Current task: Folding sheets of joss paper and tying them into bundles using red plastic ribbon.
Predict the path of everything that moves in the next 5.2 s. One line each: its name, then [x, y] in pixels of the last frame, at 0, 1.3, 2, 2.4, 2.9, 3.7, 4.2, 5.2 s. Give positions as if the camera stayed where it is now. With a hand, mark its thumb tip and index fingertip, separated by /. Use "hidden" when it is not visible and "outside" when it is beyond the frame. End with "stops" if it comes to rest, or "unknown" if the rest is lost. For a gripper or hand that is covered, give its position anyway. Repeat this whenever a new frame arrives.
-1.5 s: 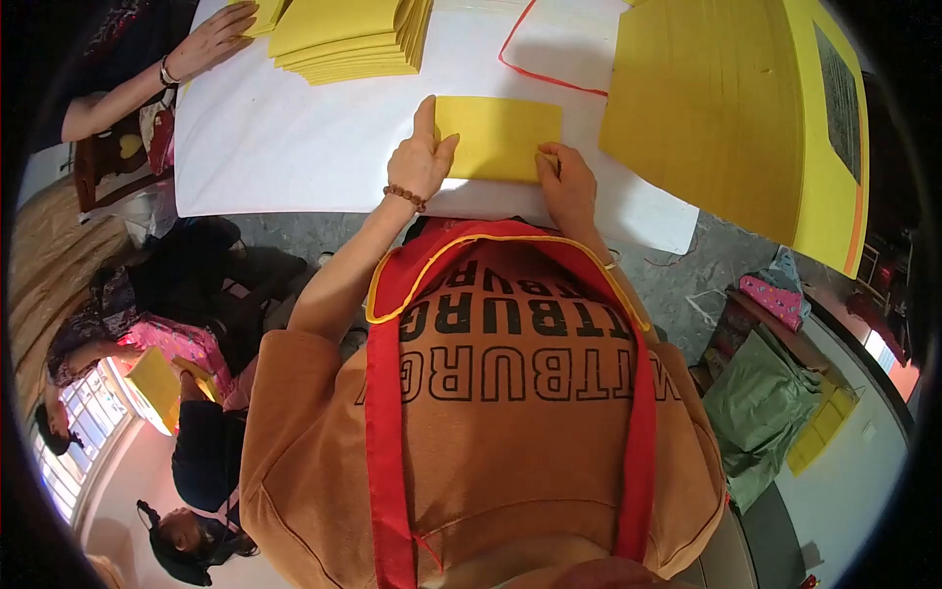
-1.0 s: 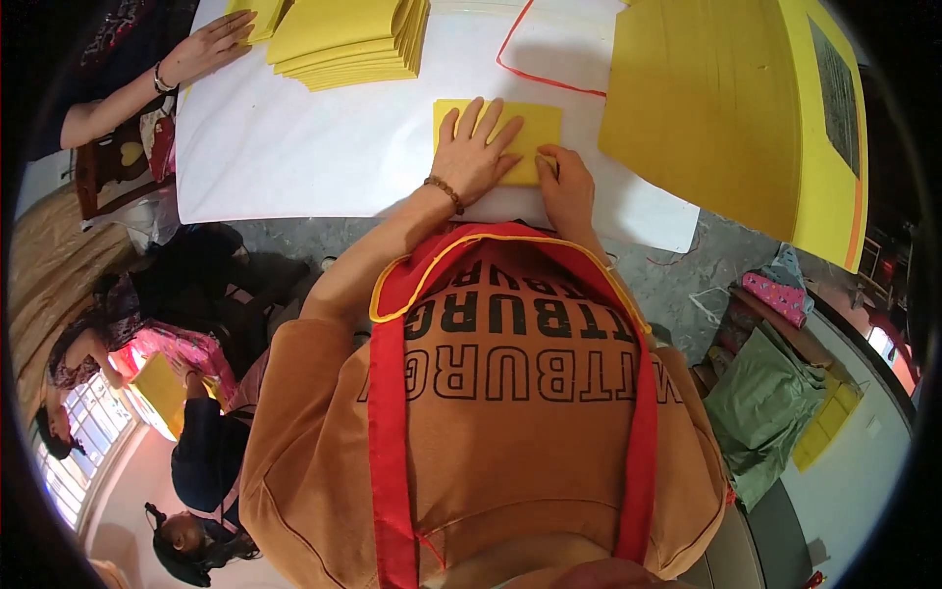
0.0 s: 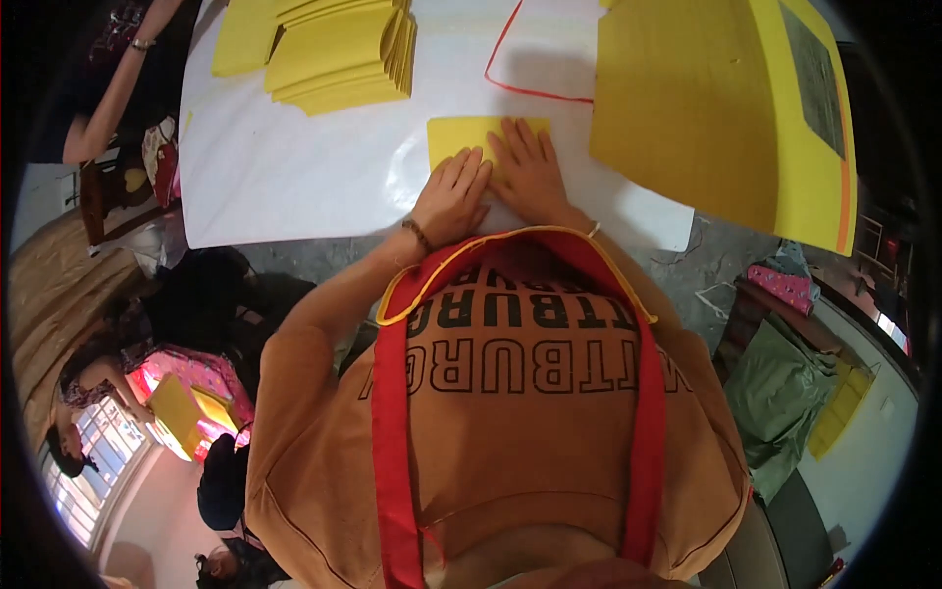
folded yellow joss paper packet: [489, 153] outside outside outside stops
left hand: [482, 205]/[492, 165] outside outside outside outside [819, 212]/[799, 180] [818, 194]/[796, 180] [817, 186]/[800, 185]
right hand: [495, 172]/[497, 132] [540, 178]/[538, 164] outside [439, 53]/[447, 6] [803, 288]/[798, 292] [857, 204]/[821, 170] [855, 204]/[821, 170] [847, 210]/[830, 173]

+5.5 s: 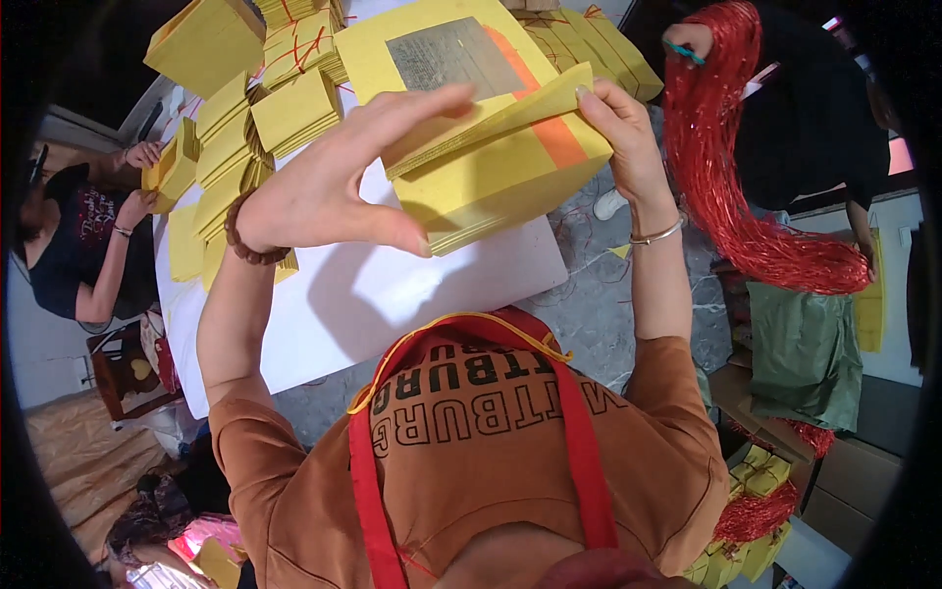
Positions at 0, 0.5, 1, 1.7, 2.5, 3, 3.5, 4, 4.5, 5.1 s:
sheaf of yellow joss sheets with silver foil: [453, 62] [447, 46] [227, 173] [362, 281] [348, 276] [369, 282] stops
left hand: [438, 209]/[475, 107] [377, 116]/[390, 70] [190, 242]/[180, 224] [371, 326]/[379, 311] [355, 324]/[365, 302] [344, 323]/[363, 301] [343, 313]/[361, 288] [362, 311]/[386, 289] [381, 314]/[403, 297] [438, 318]/[442, 295]
right hand: [583, 95]/[565, 98] [556, 88]/[538, 49] [517, 148]/[505, 92] [453, 331]/[445, 326] [606, 63]/[577, 51] [625, 74]/[602, 73] [622, 163]/[609, 162] [672, 249]/[667, 242] [761, 215]/[770, 223] [714, 136]/[714, 128]

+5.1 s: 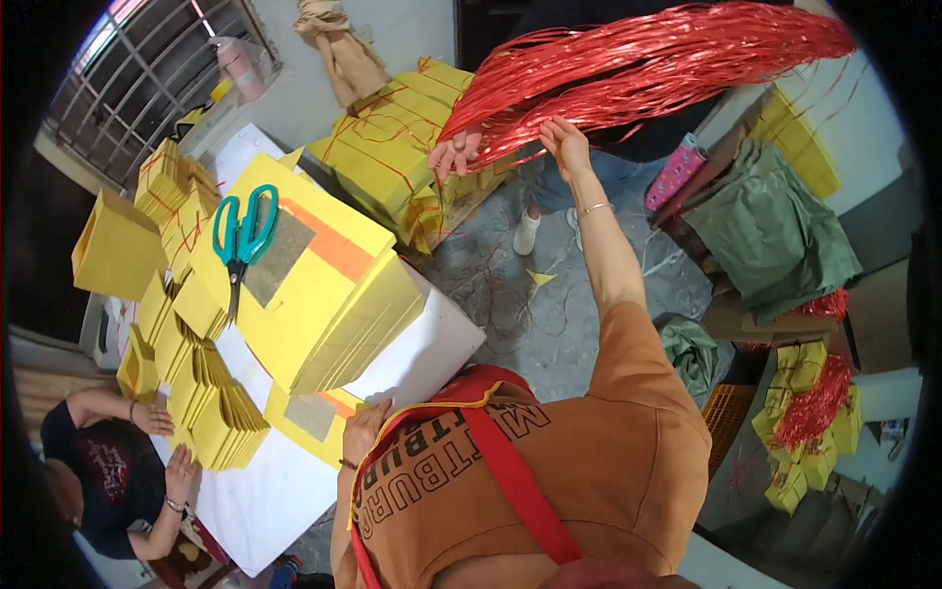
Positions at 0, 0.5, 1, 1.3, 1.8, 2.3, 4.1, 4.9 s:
hank of red plastic ribbon: [633, 74] [580, 73] [584, 95] [566, 81] [553, 67] [556, 59] [744, 365] [778, 491]
left hand: [392, 423]/[387, 403] [369, 435]/[372, 421] [316, 428]/[320, 408] [321, 433]/[324, 414] [323, 427]/[326, 407] [325, 433]/[326, 413] [663, 241]/[699, 232] [696, 365]/[695, 378]
right hand: [556, 126]/[555, 116] [594, 127]/[596, 124] [536, 146]/[539, 137] [531, 135]/[538, 124] [518, 86]/[494, 77] [513, 21]/[484, 8] [653, 406]/[595, 390] [603, 327]/[594, 295]

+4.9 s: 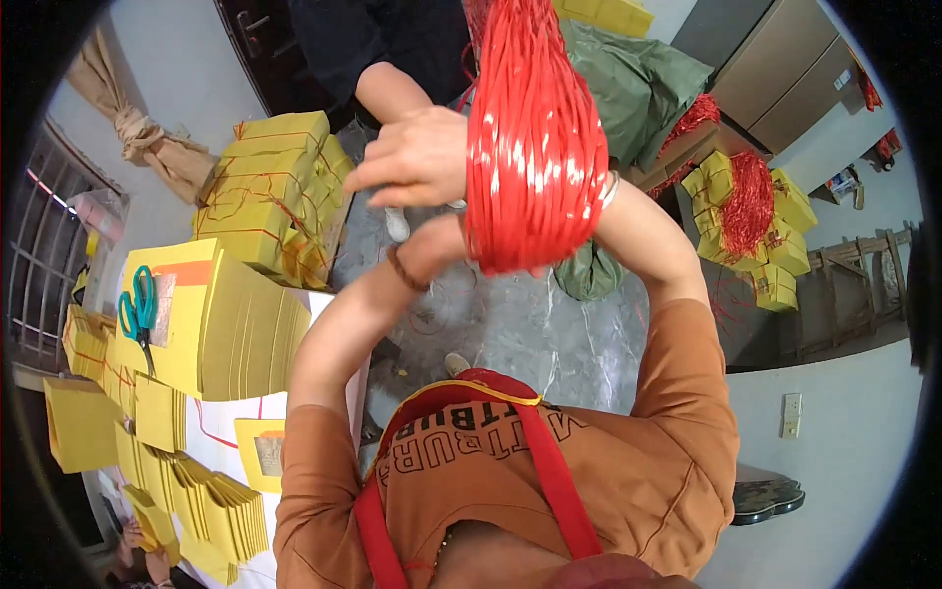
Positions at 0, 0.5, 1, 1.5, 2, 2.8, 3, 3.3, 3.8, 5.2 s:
teal-handled scissors: [141, 318] [141, 318] [141, 318] [141, 318] [141, 318] [141, 318] [141, 318] [145, 314] [141, 323] [415, 377]
hank of red plastic ribbon: [533, 140] [588, 156] [493, 117] [468, 114] [472, 126] [459, 118] [436, 148] [450, 149] [443, 129] [469, 172]
left hand: [525, 192]/[542, 208] [544, 272]/[552, 223] [458, 256]/[471, 223] [445, 278]/[455, 230] [431, 271]/[443, 237] [121, 343]/[121, 300] [107, 332]/[126, 287] [134, 337]/[144, 292] [127, 341]/[132, 312] [419, 391]/[403, 377]
right hand: [385, 201]/[364, 184] [521, 78]/[539, 12] [526, 180]/[490, 151] [490, 211]/[469, 188] [512, 199]/[483, 177] [515, 168]/[506, 184] [484, 165]/[474, 182] [483, 175]/[474, 190] [460, 189]/[450, 202] [484, 196]/[479, 212]

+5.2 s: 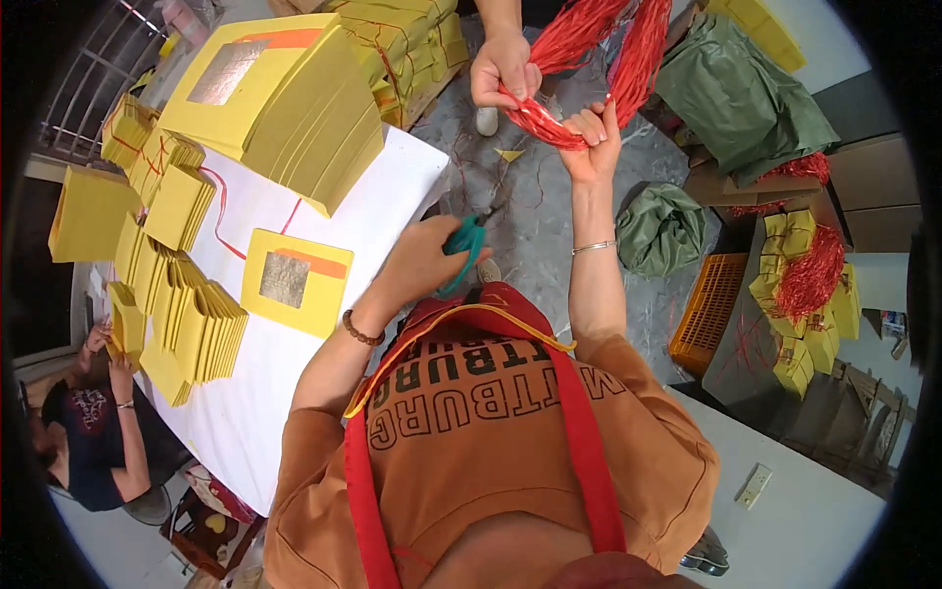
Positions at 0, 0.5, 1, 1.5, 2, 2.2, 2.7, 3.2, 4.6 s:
teal-handled scissors: [469, 243] [464, 245] [489, 174] [490, 165] [504, 159] [496, 169] [501, 172] [504, 176] [510, 218]
hank of red plastic ribbon: [611, 74] [607, 80] [608, 82] [612, 89] [617, 84] [617, 87] [615, 92] [616, 98] [624, 231]
left hand: [470, 257]/[458, 237] [465, 261]/[455, 234] [487, 200]/[496, 183] [487, 184]/[490, 179] [502, 181]/[503, 181] [496, 190]/[497, 188] [505, 190]/[507, 189] [506, 198]/[505, 199] [524, 228]/[524, 224]
right hand: [615, 103]/[606, 113] [611, 107]/[603, 116] [617, 111]/[608, 121] [618, 116]/[612, 125] [614, 121]/[609, 127] [609, 125]/[605, 130] [604, 134]/[597, 138] [605, 141]/[598, 145] [757, 422]/[745, 427]

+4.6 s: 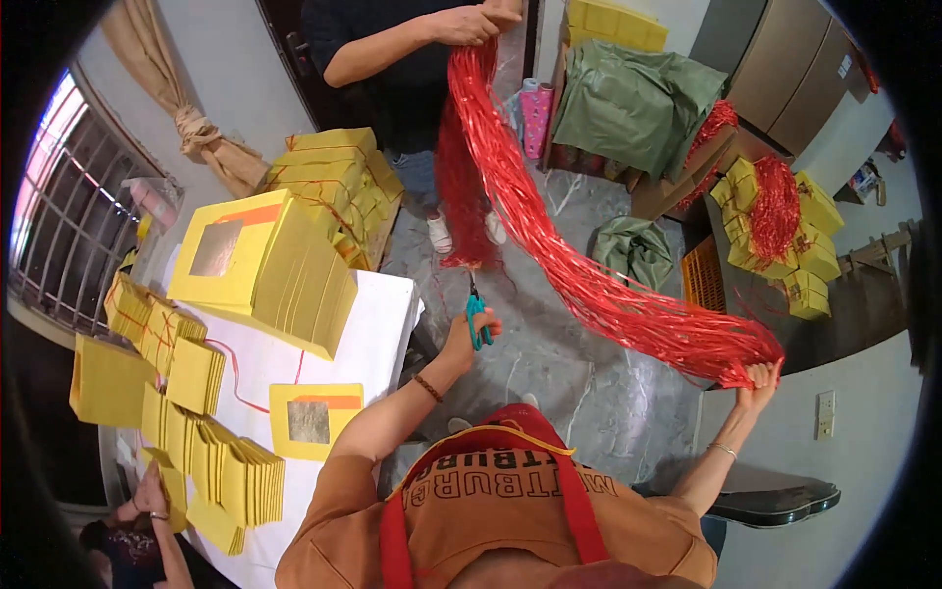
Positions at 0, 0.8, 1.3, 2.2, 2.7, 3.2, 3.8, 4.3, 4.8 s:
teal-handled scissors: [477, 312] [528, 262] [524, 218] [501, 222] [494, 215] [496, 209] [489, 205] [511, 261] [486, 375]
hank of red plastic ribbon: [581, 280] [606, 293] [590, 341] [591, 343] [589, 336] [587, 336] [582, 340] [583, 335] [557, 321]
left hand: [490, 315]/[491, 313] [542, 270]/[544, 253] [537, 233]/[534, 225] [508, 242]/[510, 231] [503, 227]/[503, 231] [506, 219]/[507, 221] [500, 214]/[501, 219] [522, 276]/[523, 280] [502, 374]/[503, 376]
right hand: [781, 361]/[772, 372] [749, 398]/[742, 407] [721, 429]/[715, 436] [713, 415]/[708, 420] [711, 411]/[706, 416] [707, 421]/[702, 427] [698, 432]/[692, 438] [698, 429]/[692, 434] [669, 360]/[665, 369]

